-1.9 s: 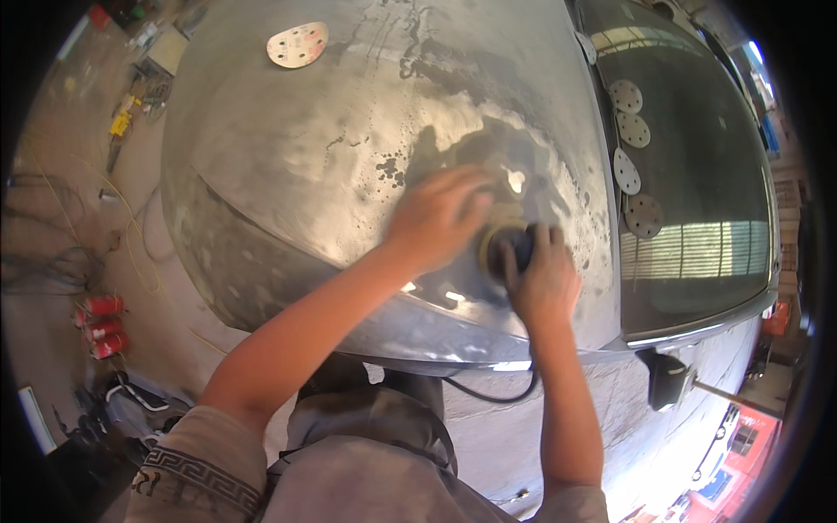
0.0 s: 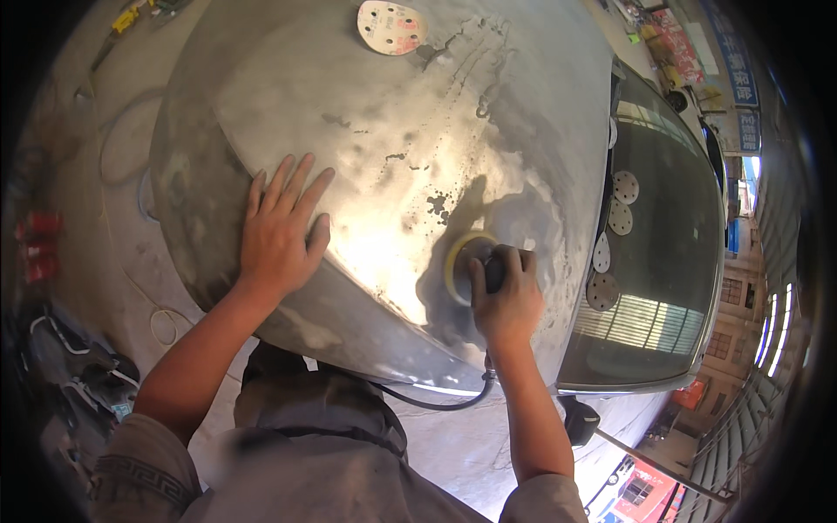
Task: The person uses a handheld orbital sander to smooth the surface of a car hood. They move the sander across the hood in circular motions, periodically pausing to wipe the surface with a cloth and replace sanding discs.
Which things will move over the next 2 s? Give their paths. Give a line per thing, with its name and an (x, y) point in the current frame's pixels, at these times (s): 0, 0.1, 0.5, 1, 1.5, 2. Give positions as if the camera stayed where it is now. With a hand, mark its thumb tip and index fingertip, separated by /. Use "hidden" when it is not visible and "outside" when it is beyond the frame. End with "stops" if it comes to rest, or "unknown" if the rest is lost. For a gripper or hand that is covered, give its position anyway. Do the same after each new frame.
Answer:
black and yellow orbital sander: (479, 269) (487, 267) (483, 264) (508, 244) (523, 249) (487, 288)
right hand: (484, 253)/(505, 242) (481, 261)/(503, 249) (487, 256)/(507, 247) (506, 237)/(525, 231) (523, 241)/(539, 239) (480, 286)/(499, 278)

